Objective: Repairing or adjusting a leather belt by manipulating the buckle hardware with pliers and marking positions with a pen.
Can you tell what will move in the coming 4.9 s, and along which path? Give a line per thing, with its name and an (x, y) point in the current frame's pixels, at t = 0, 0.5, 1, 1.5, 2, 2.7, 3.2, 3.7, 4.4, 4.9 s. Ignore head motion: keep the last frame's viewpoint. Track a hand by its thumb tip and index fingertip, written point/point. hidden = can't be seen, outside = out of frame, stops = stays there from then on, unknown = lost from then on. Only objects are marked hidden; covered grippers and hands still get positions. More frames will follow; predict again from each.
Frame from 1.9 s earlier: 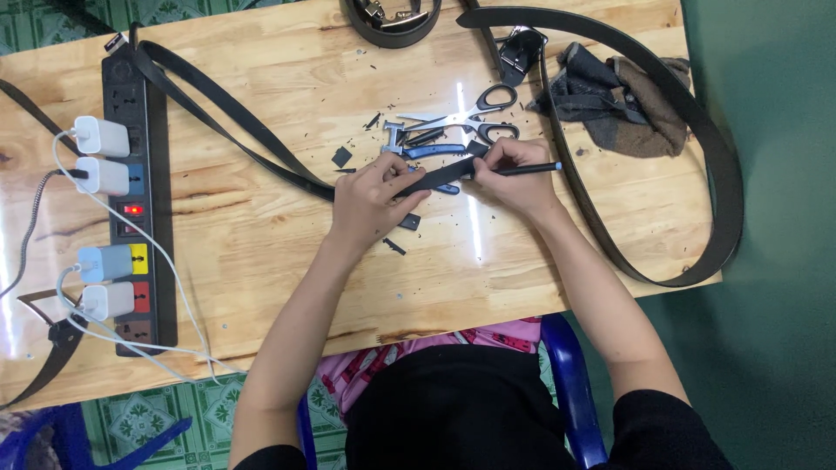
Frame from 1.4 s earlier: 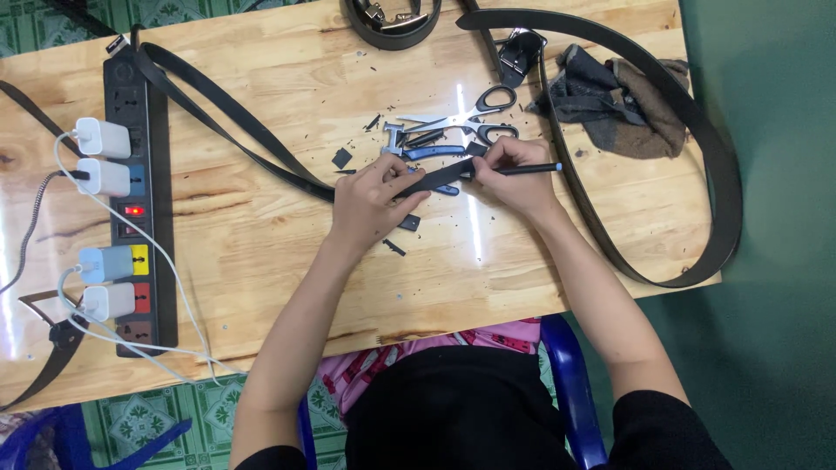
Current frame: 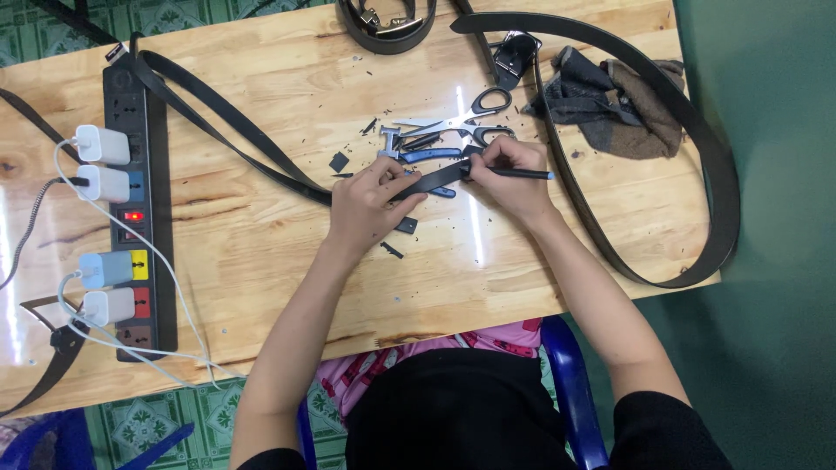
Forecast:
black leather belt strap without buckle: (247, 129) (248, 129) (247, 129) (211, 133) (225, 203) (264, 208) (233, 210) (246, 222) (222, 225) (191, 206)
black pen-like tool with blue end: (513, 172) (516, 172) (548, 153) (542, 133) (525, 146) (506, 166) (492, 219) stops
left hand: (422, 192)/(420, 176) (423, 191)/(421, 177) (421, 188)/(420, 174) (382, 177)/(377, 152) (327, 284)/(322, 241) (293, 282)/(284, 252) (238, 286)/(233, 259) (163, 323)/(136, 298) (258, 341)/(242, 329) (30, 388)/(11, 363)
right hand: (475, 154)/(483, 167) (484, 160)/(494, 175) (504, 139)/(521, 175) (534, 124)/(532, 109) (515, 137)/(515, 128) (490, 166)/(488, 153) (376, 278)/(355, 247) (307, 284)/(292, 269) (294, 321)/(281, 301) (449, 208)/(440, 204)

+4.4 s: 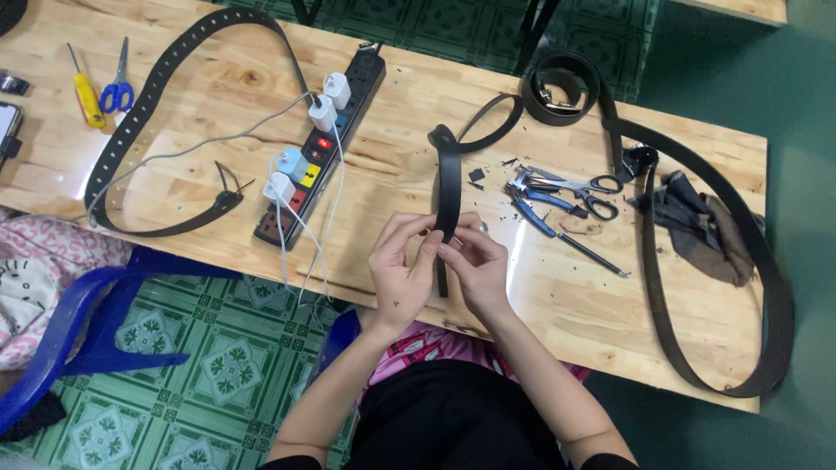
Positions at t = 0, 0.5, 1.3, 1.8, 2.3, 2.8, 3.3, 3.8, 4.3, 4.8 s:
black leather belt strap without buckle: (457, 148) (441, 130) (324, 203) (323, 203) (326, 200) (329, 198) (344, 199) (352, 214) (382, 222) (444, 197)
left hand: (439, 230)/(438, 214) (293, 185)/(286, 167) (97, 231)/(96, 213) (112, 238)/(99, 216) (117, 227)/(112, 206) (121, 235)/(111, 211) (149, 253)/(165, 228) (172, 241)/(179, 215) (196, 231)/(231, 248) (442, 208)/(439, 196)
right hand: (437, 246)/(445, 222) (570, 228)/(569, 219) (574, 223)/(570, 216) (572, 225)/(568, 216) (571, 224)/(566, 216) (569, 228)/(565, 219) stops

